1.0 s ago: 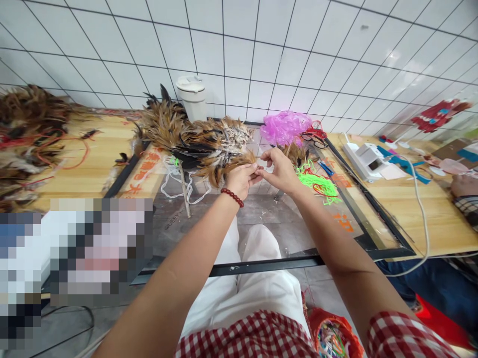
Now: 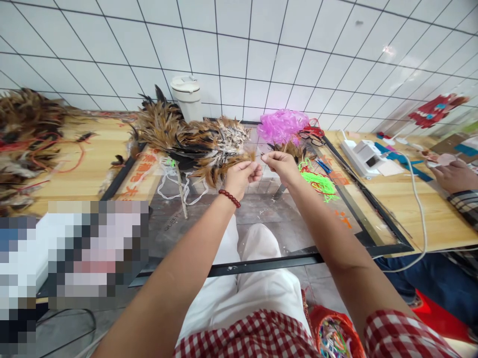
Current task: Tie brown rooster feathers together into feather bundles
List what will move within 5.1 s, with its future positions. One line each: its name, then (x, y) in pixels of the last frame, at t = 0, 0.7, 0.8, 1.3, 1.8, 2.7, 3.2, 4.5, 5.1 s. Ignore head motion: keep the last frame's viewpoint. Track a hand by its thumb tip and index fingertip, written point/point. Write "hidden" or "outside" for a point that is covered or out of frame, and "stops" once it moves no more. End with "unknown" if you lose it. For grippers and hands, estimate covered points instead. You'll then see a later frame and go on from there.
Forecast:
small bunch of brown feathers: (251, 157) (238, 152) (239, 152) (240, 153) (246, 155) (239, 152) (238, 152) (255, 158) (248, 157)
left hand: (261, 162)/(259, 166) (246, 156)/(245, 160) (248, 157)/(246, 161) (251, 158)/(249, 162) (256, 160)/(254, 163) (248, 156)/(247, 160) (246, 156)/(245, 160) (262, 165)/(259, 169) (257, 162)/(256, 165)
right hand: (261, 158)/(263, 161) (267, 162)/(265, 161) (261, 164)/(261, 161) (268, 149)/(271, 158) (254, 158)/(257, 164) (256, 167)/(257, 166) (260, 159)/(264, 163) (259, 160)/(261, 163) (253, 169)/(255, 147)

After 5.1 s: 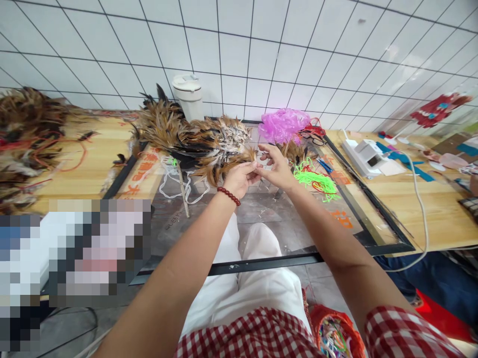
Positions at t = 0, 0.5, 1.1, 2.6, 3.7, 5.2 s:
small bunch of brown feathers: (249, 156) (239, 150) (247, 155) (237, 152) (239, 148) (246, 153)
left hand: (259, 162)/(257, 164) (248, 153)/(248, 159) (255, 159)/(256, 164) (245, 157)/(247, 160) (246, 155)/(247, 159) (256, 159)/(255, 161)
right hand: (255, 168)/(257, 146) (265, 186)/(269, 186) (260, 158)/(265, 162) (264, 162)/(265, 165) (258, 172)/(258, 170) (255, 161)/(254, 165)

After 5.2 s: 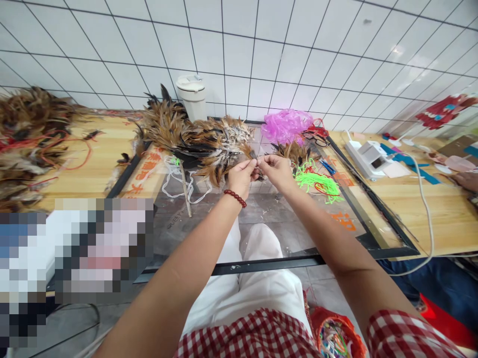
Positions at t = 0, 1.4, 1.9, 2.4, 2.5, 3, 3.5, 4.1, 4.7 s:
small bunch of brown feathers: (249, 153) (250, 154) (255, 153) (250, 152) (251, 153) (261, 156) (245, 150) (247, 150) (254, 153)
left hand: (258, 159)/(257, 162) (259, 161)/(259, 164) (262, 162)/(261, 166) (257, 160)/(257, 163) (259, 161)/(258, 164) (266, 165)/(265, 169) (253, 158)/(254, 161) (255, 159)/(256, 162) (261, 162)/(262, 165)
right hand: (257, 161)/(257, 165) (265, 164)/(268, 164) (268, 166)/(268, 164) (267, 161)/(270, 161) (264, 162)/(266, 163) (265, 158)/(264, 160) (273, 172)/(272, 175) (277, 174)/(277, 176) (260, 160)/(262, 163)

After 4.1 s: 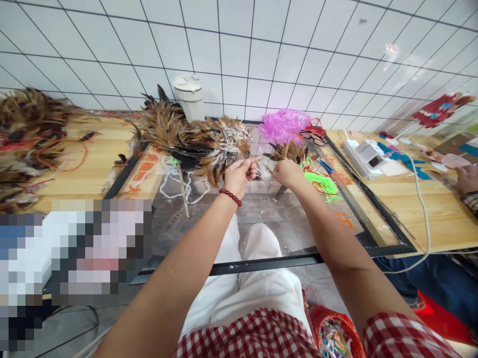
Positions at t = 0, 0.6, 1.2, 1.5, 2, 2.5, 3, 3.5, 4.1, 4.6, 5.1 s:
right hand: (275, 174)/(275, 176) (258, 160)/(259, 163) (270, 159)/(262, 154) (266, 162)/(265, 163) (256, 162)/(257, 163) (268, 170)/(264, 169) (264, 169)/(265, 173) (257, 162)/(262, 157) (252, 171)/(261, 158) (265, 171)/(266, 171) (263, 160)/(269, 163)

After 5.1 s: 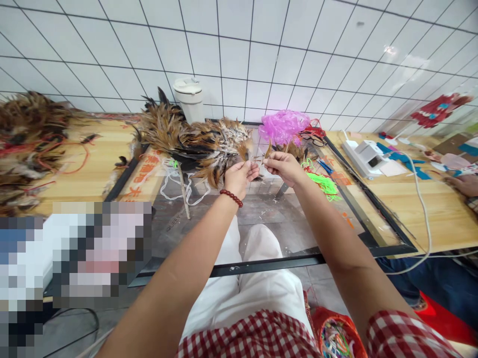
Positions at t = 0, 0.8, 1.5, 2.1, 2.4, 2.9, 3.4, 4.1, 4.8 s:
small bunch of brown feathers: (243, 152) (252, 155) (237, 147) (234, 149) (234, 149) (236, 149) (234, 149) (232, 146) (251, 154)
dark feather with pale base: hidden hidden (255, 177) (255, 177) (255, 177) (257, 176) (255, 178) (258, 153) (261, 152)
left hand: (252, 161)/(253, 163) (261, 163)/(260, 166) (246, 155)/(247, 159) (243, 156)/(244, 161) (242, 157)/(244, 161) (245, 158)/(246, 162) (244, 156)/(244, 161) (241, 154)/(242, 158) (257, 165)/(257, 170)
right hand: (263, 161)/(268, 164) (259, 170)/(255, 149) (266, 160)/(264, 154) (266, 167)/(266, 170) (277, 167)/(273, 168) (265, 178)/(266, 179) (262, 173)/(264, 173) (262, 164)/(265, 160) (259, 162)/(258, 159)

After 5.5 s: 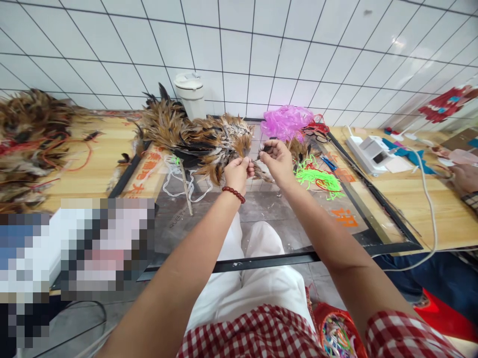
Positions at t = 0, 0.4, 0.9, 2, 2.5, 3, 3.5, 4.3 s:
small bunch of brown feathers: (243, 147) (251, 149) (250, 148) (267, 153) (241, 143) (239, 144) (242, 149) (250, 151)
dark feather with pale base: (264, 147) (261, 149) (259, 145) (275, 155) (245, 136) (245, 136) (248, 142) hidden
left hand: (251, 157)/(251, 162) (259, 158)/(258, 164) (258, 157)/(257, 160) (269, 169)/(271, 173) (254, 151)/(254, 155) (252, 151)/(252, 155) (254, 155)/(255, 158) (262, 161)/(261, 163)
right hand: (260, 153)/(263, 145) (258, 158)/(260, 149) (253, 167)/(259, 137) (262, 163)/(263, 165) (287, 173)/(279, 173) (278, 164)/(275, 165) (271, 162)/(272, 162) (258, 160)/(261, 158)

